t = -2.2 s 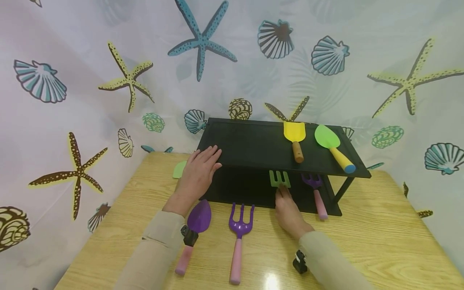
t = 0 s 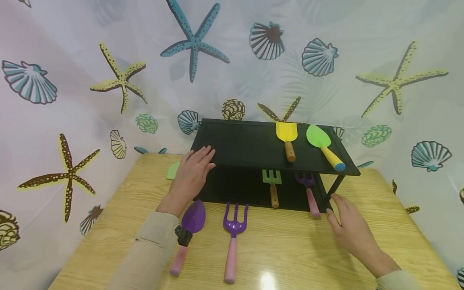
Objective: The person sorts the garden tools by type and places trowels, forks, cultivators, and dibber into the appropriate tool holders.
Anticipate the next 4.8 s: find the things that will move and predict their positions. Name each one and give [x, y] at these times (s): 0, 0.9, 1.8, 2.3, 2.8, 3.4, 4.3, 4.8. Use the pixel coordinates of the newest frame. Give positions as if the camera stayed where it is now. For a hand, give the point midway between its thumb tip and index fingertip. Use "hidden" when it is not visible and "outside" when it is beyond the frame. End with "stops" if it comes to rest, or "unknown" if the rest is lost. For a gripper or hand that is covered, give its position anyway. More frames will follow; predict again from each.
right hand: [326, 199] [336, 166] unknown

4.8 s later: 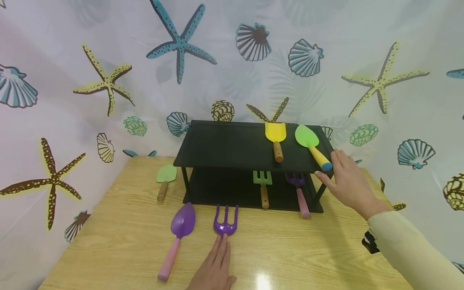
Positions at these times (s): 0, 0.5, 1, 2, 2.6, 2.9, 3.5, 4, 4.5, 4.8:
purple garden fork with pink handle: [225, 232] [225, 231] [230, 231] [229, 196] [228, 186] [227, 183] stops
left hand: [233, 254] [227, 247] [227, 249] [228, 212] [228, 199] [228, 195] [231, 192] [233, 193] [240, 192] [241, 193]

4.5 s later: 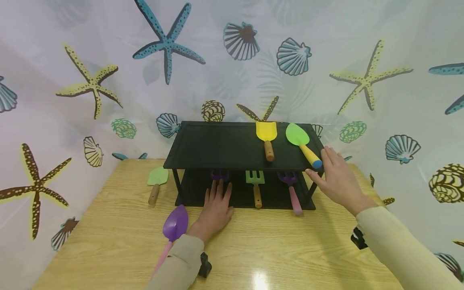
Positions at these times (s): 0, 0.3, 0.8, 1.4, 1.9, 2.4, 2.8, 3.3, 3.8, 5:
purple trowel with pink handle: [173, 233] [173, 233] [173, 233] [173, 233] [173, 233] [173, 233] [173, 233] [170, 228] [170, 231] [165, 223]
left hand: [233, 192] [233, 193] [230, 196] [217, 208] [203, 222] [194, 234] [188, 240] [182, 243] [176, 248] [170, 235]

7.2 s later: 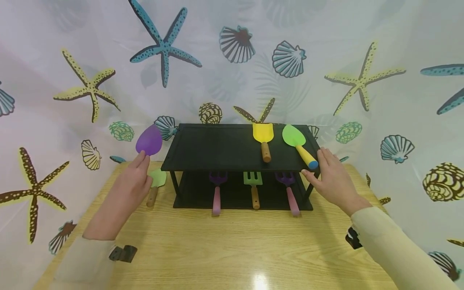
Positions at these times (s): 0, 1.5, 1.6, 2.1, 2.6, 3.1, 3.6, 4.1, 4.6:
purple trowel with pink handle: [146, 149] [215, 136] [218, 136] [226, 139] stops
left hand: [153, 163] [217, 149] [220, 148] [227, 156] [235, 155] [239, 151] [234, 141] [211, 142] [192, 148]

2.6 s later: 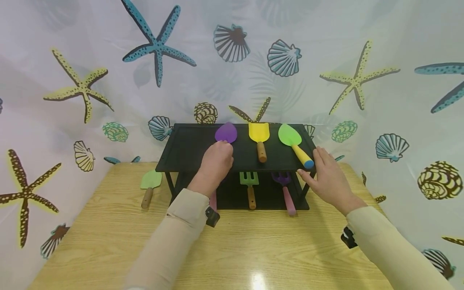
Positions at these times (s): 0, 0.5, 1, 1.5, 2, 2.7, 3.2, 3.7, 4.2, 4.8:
left hand: [230, 155] [234, 151] [230, 141] [206, 142] [187, 149] [157, 167] [152, 181] [157, 185] [162, 191] [161, 193]

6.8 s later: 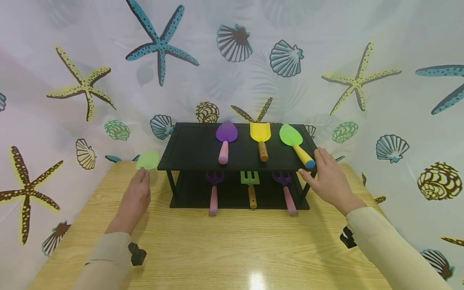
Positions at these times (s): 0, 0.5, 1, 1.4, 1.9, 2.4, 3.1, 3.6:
pale green trowel with wooden handle: [146, 165] [147, 151] [150, 140] [159, 134] [177, 132] [185, 135] stops
left hand: [152, 175] [152, 164] [156, 157] [164, 153] [181, 151] [189, 152] [189, 149] [190, 146]

